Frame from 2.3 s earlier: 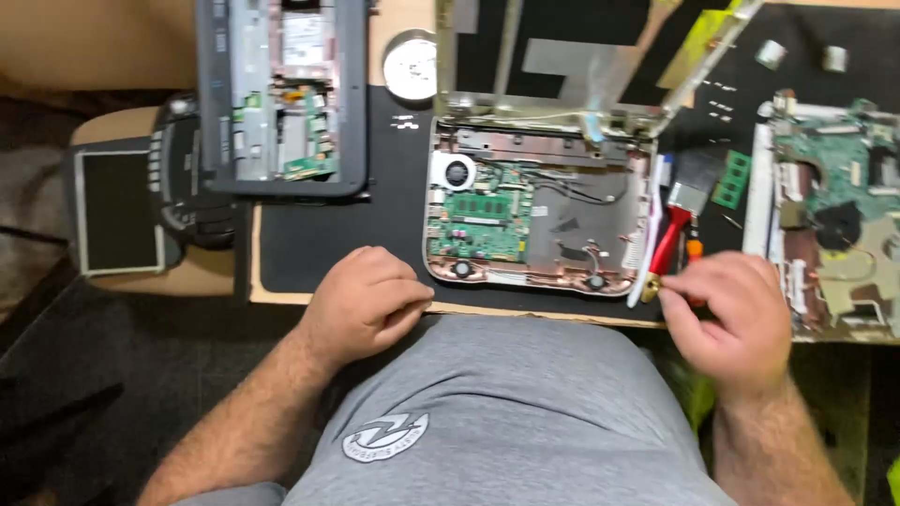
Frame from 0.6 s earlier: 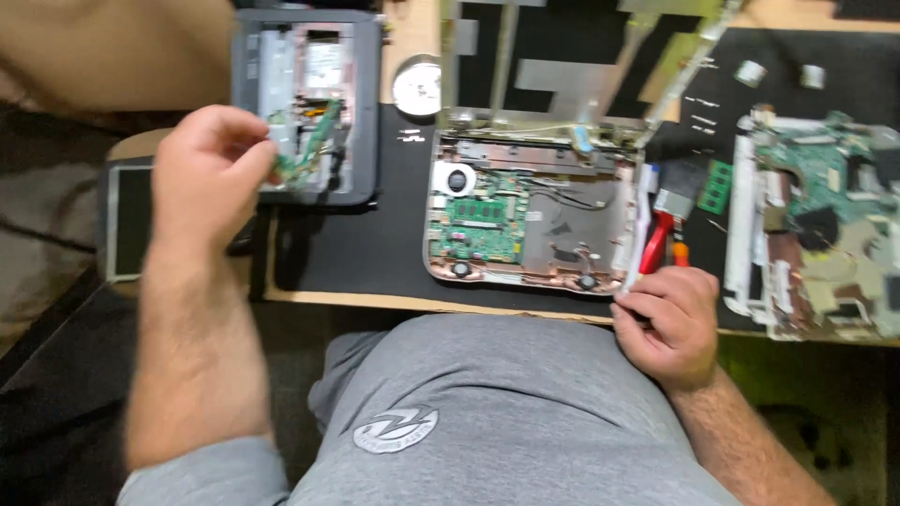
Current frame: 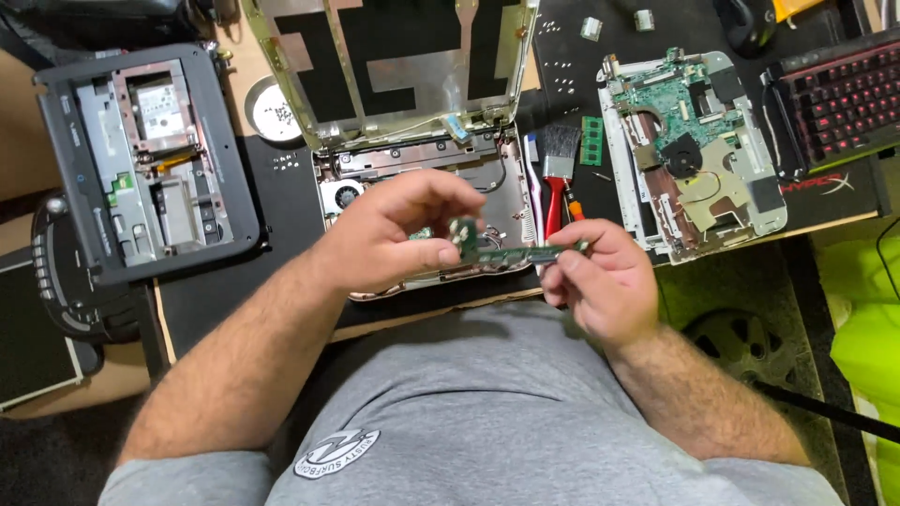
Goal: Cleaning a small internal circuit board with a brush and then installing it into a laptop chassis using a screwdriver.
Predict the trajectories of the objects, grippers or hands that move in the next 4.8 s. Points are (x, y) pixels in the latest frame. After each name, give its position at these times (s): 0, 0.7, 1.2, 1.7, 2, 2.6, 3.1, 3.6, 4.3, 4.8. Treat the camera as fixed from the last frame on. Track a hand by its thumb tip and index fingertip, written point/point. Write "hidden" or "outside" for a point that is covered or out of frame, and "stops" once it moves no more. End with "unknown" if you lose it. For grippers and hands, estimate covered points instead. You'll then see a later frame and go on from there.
small green L-shaped circuit board: (495, 253) (437, 184) (419, 165) (415, 161) (403, 163) (399, 154) (404, 158) (435, 181) (432, 202) (424, 192)
white and pink toothbrush: (537, 200) (537, 200) (530, 204) (564, 182) (580, 182) (487, 203) (480, 205) (476, 203) (482, 209) (488, 201)
left hand: (465, 254)/(485, 196) (422, 190)/(444, 181) (421, 189)/(432, 158) (412, 173)/(427, 164) (390, 157)/(422, 164) (418, 179)/(422, 141) (428, 191)/(435, 157) (442, 215)/(452, 186) (445, 225)/(459, 178) (442, 215)/(451, 161)
right hand: (560, 252)/(553, 237) (536, 254)/(530, 209) (535, 264)/(527, 194) (581, 244)/(580, 170) (579, 210)/(573, 183) (510, 231)/(486, 206) (502, 235)/(476, 208) (497, 233)/(472, 209) (515, 235)/(478, 218) (509, 238)/(480, 213)

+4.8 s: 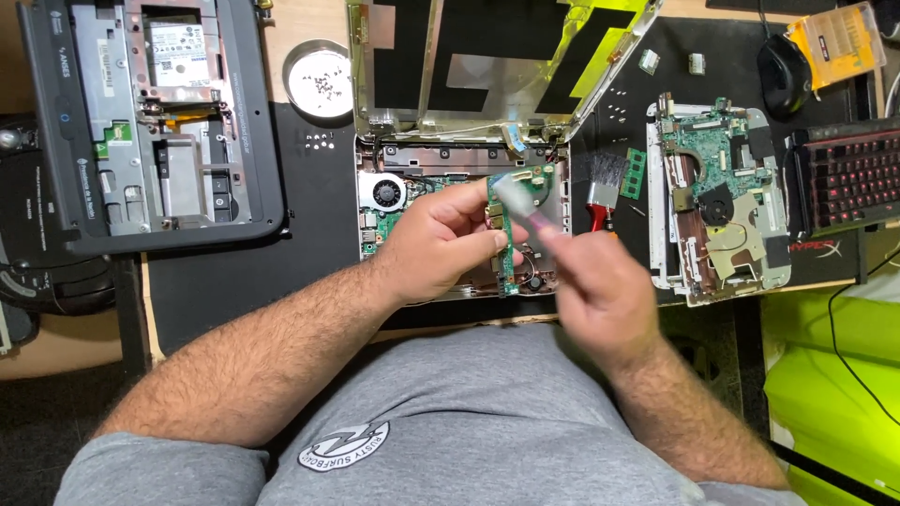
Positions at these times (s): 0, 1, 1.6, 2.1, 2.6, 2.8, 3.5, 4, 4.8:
small green L-shaped circuit board: (503, 214) (505, 213) (507, 216) (503, 215) (501, 215) (499, 213) (481, 166) (480, 168) (449, 141)
white and pink toothbrush: (541, 225) (595, 191) (548, 228) (546, 217) (549, 215) (544, 217) (538, 233) stops
left hand: (506, 237)/(527, 182) (505, 244)/(523, 194) (504, 241)/(522, 192) (506, 240)/(526, 197) (501, 239)/(524, 200) (502, 237)/(525, 194) (497, 212)/(498, 151) (495, 217)/(500, 158) (469, 181)/(465, 121)
right hand: (559, 267)/(539, 239) (605, 234)/(596, 205) (554, 266)/(543, 239) (569, 259)/(547, 234) (573, 257)/(553, 232) (569, 260)/(551, 234) (557, 270)/(542, 242) (546, 269)/(530, 246) (552, 273)/(541, 245)

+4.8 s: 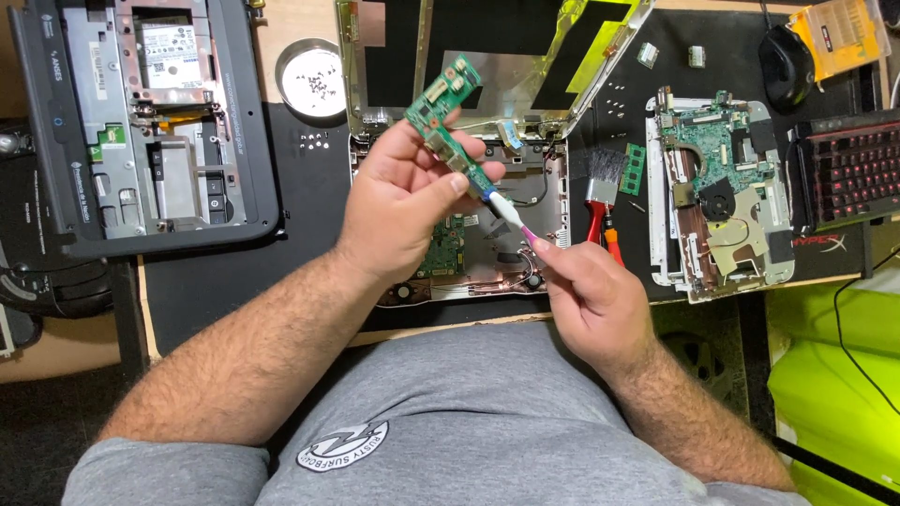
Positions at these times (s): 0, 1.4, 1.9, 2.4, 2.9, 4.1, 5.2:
small green L-shaped circuit board: (444, 138) (480, 166) (492, 178) (490, 193) (495, 194) (489, 185) (492, 195)
white and pink toothbrush: (530, 235) (526, 230) (527, 229) (537, 233) (619, 229) (548, 223) (548, 222)
left hand: (465, 179)/(460, 118) (496, 213)/(507, 155) (500, 227)/(517, 170) (485, 237)/(516, 187) (476, 227)/(512, 162) (497, 219)/(511, 206) (495, 225)/(513, 232)
right hand: (551, 271)/(539, 243) (545, 266)/(531, 241) (544, 264)/(532, 236) (561, 267)/(546, 248) (619, 256)/(625, 231) (557, 245)/(549, 227) (556, 243)/(554, 241)

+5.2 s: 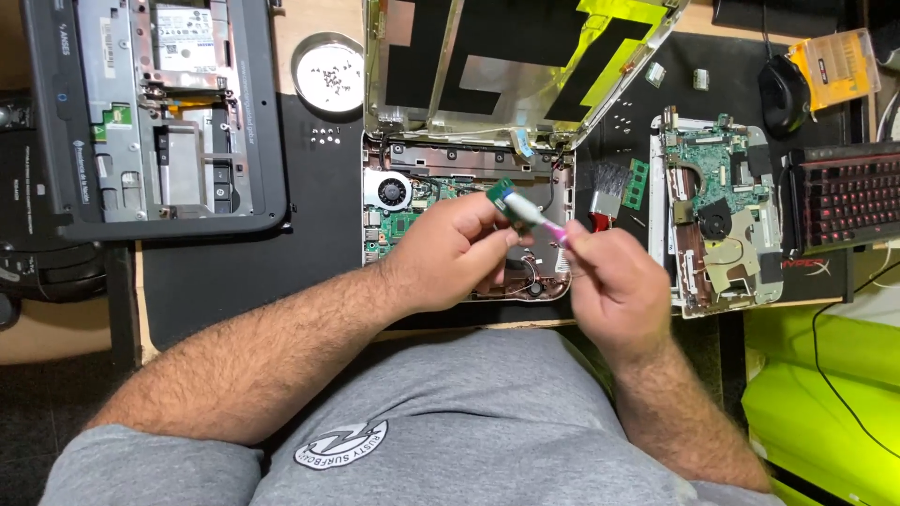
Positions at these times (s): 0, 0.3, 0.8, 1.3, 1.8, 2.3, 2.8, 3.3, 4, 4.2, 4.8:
small green L-shaped circuit board: (506, 202) (505, 203) (513, 215) (508, 201) (501, 193) (506, 194) (510, 191) (505, 183) (434, 153) (444, 164) (442, 169)
white and pink toothbrush: (557, 232) (554, 231) (545, 227) (542, 234) (565, 230) (559, 227) (545, 237) (542, 231) (495, 255) (499, 240) (504, 247)
left hand: (508, 233)/(525, 240) (510, 228)/(523, 236) (517, 237)/(524, 242) (506, 223)/(519, 227) (498, 227)/(527, 207) (499, 232)/(535, 187) (498, 232)/(533, 195) (503, 214)/(527, 168) (388, 139)/(451, 105) (417, 156)/(486, 135) (415, 161)/(485, 155)
right hand: (564, 254)/(562, 251) (561, 251)/(558, 245) (552, 243)/(547, 232) (549, 254)/(546, 239) (571, 255)/(567, 235) (561, 250)/(561, 239) (548, 260)/(548, 254) (545, 254)/(547, 235) (510, 287)/(499, 247) (513, 273)/(506, 236) (520, 276)/(511, 244)

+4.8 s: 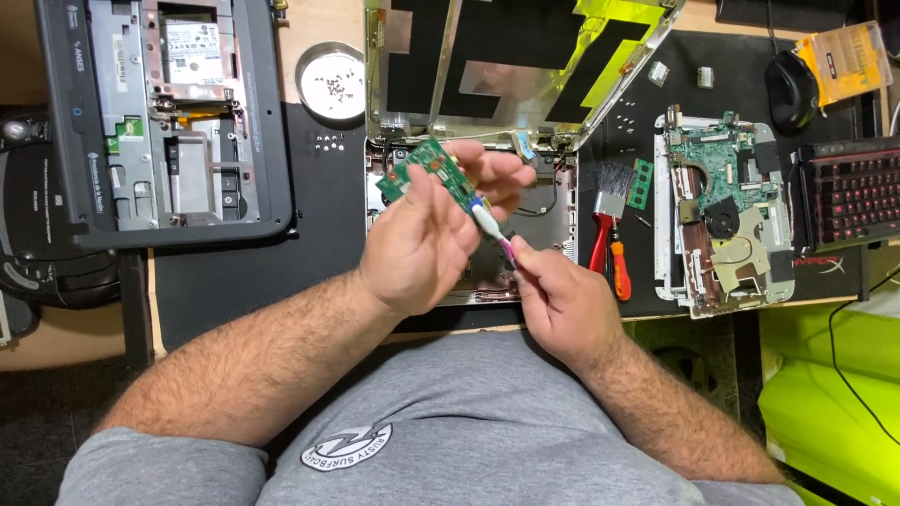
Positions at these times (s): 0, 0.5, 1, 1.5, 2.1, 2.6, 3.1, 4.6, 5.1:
small green L-shaped circuit board: (442, 170) (464, 198) (455, 191) (436, 168) (429, 163) (450, 186) (431, 210) (450, 196) (465, 205)
white and pink toothbrush: (506, 247) (503, 246) (511, 243) (507, 251) (513, 252) (543, 263) (492, 291) (495, 280) (503, 298)
left hand: (415, 163)/(484, 155) (467, 210)/(521, 195) (436, 213)/(527, 197) (373, 161)/(467, 158) (351, 158)/(464, 160) (434, 160)/(490, 177) (385, 158)/(447, 199) (440, 175)/(466, 231) (453, 177)/(476, 249)
right hand: (523, 276)/(513, 245) (520, 273)/(509, 241) (524, 274)/(518, 246) (521, 277)/(516, 247) (526, 277)/(519, 249) (546, 284)/(544, 247) (492, 309)/(481, 275) (505, 305)/(493, 269) (510, 315)/(494, 284)

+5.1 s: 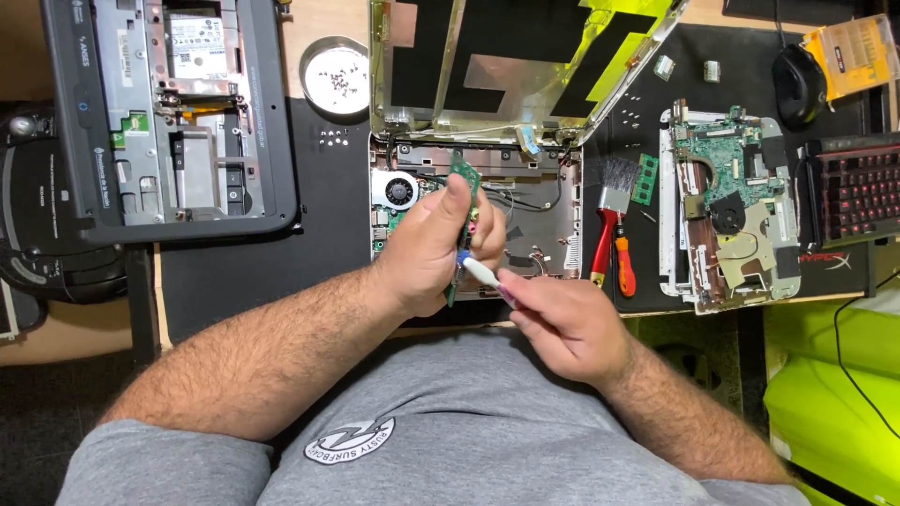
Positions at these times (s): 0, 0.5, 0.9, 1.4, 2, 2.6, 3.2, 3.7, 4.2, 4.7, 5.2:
small green L-shaped circuit board: (468, 200) (488, 173) (485, 192) (475, 211) (437, 163) (385, 171) (330, 219) (320, 185) (308, 148) stops
white and pink toothbrush: (506, 292) (730, 225) (744, 205) (608, 224) (598, 227) (586, 223) stops
left hand: (456, 171)/(479, 243) (500, 205)/(513, 225) (512, 213)/(513, 226) (504, 204)/(523, 208) (455, 158)/(476, 133) (357, 172)/(359, 149) (304, 238)/(354, 199) (392, 220)/(385, 212) (395, 224)/(395, 213) (399, 217)/(396, 225) (415, 224)/(411, 217)
right hand: (514, 310)/(497, 279) (708, 241)/(721, 226) (717, 231)/(742, 201) (590, 249)/(597, 226) (592, 240)/(591, 229) (566, 234)/(561, 221) (461, 259)/(454, 226) (458, 243)/(457, 226) (460, 244)/(465, 232) (587, 175)/(589, 144) (583, 187)/(587, 155)

